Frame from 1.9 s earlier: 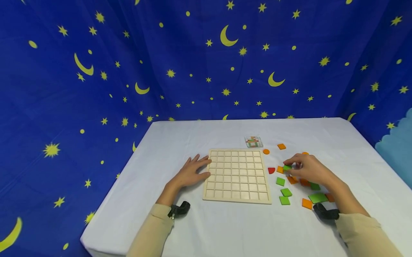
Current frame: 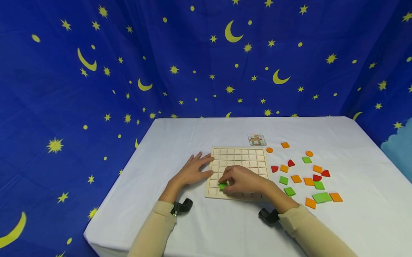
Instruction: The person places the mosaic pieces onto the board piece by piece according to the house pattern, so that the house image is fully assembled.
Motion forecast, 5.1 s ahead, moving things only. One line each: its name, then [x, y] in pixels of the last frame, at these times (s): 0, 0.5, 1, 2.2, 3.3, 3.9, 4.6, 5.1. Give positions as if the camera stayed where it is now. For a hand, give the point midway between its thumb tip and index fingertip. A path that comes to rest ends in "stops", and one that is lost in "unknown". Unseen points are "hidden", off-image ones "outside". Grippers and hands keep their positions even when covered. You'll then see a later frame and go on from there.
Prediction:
green square tile: [284, 180] [284, 180] [284, 180] [284, 180] [261, 174] [233, 178] [220, 184] [222, 184]
right hand: [219, 188] [217, 193] [218, 192] [282, 179] [258, 176] [230, 180] [217, 184] [231, 182]

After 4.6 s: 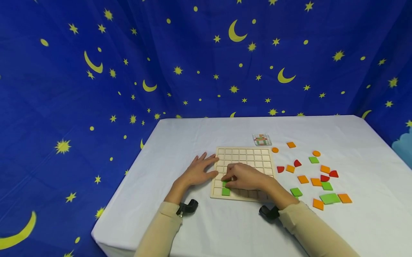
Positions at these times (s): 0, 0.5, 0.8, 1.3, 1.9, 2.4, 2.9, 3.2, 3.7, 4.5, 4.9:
green square tile: [296, 192] [296, 192] [296, 192] [296, 192] [298, 194] [297, 192] [293, 188] [277, 179] [250, 175] [227, 176] [227, 177]
right hand: [222, 184] [236, 182] [254, 178] [281, 185] [292, 193] [293, 194] [288, 190] [274, 181] [249, 176] [225, 177] [226, 177]

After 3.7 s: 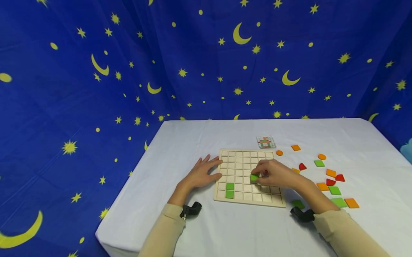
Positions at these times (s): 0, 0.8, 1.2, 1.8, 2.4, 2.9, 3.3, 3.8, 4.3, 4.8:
green square tile: [254, 178] [231, 178] stops
orange square tile: [323, 186] [323, 186] [323, 186] [323, 186] [323, 186] [324, 187] [324, 186] [311, 184] [286, 182] [259, 185]
right hand: [253, 178] [228, 179] [229, 180] [264, 178] [311, 170] [319, 189] [320, 188] [309, 184] [283, 184] [257, 186]

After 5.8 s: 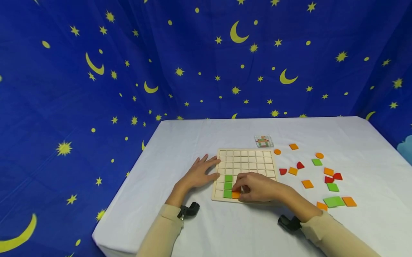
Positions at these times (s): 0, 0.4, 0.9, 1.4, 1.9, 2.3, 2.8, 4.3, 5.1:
orange square tile: [307, 183] [307, 183] [307, 183] [307, 183] [307, 183] [308, 185] [294, 185] [246, 195] [246, 196]
right hand: [233, 196] [234, 197] [251, 185] [287, 179] [306, 185] [306, 186] [294, 187] [246, 198] [280, 198]

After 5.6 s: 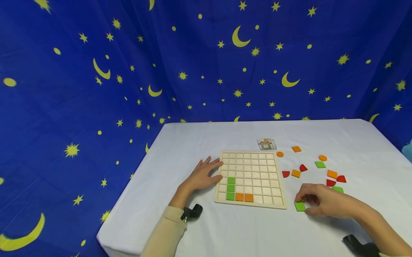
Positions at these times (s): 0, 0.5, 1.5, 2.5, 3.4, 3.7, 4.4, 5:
green square tile: [300, 206] [289, 197] [258, 198] stops
green square tile: [334, 205] [334, 205] [334, 205] hidden [332, 202] [316, 193] [276, 184] [258, 187]
right hand: [298, 208] [287, 200] [258, 200] [301, 194] [327, 204] [312, 196] [274, 186] [255, 189]

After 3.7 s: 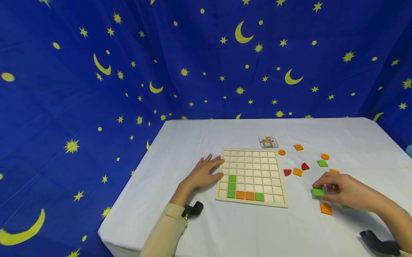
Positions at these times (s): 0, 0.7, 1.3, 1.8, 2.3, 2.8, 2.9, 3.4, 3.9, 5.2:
green square tile: [318, 192] [278, 183] [259, 186] stops
green square tile: [346, 206] [346, 206] [346, 206] [346, 206] hidden hidden hidden [348, 205] [336, 195] [268, 176]
right hand: [314, 195] [275, 185] [256, 188] [258, 188] [289, 189] [323, 196] [331, 199] [342, 207] [331, 199] [265, 178]

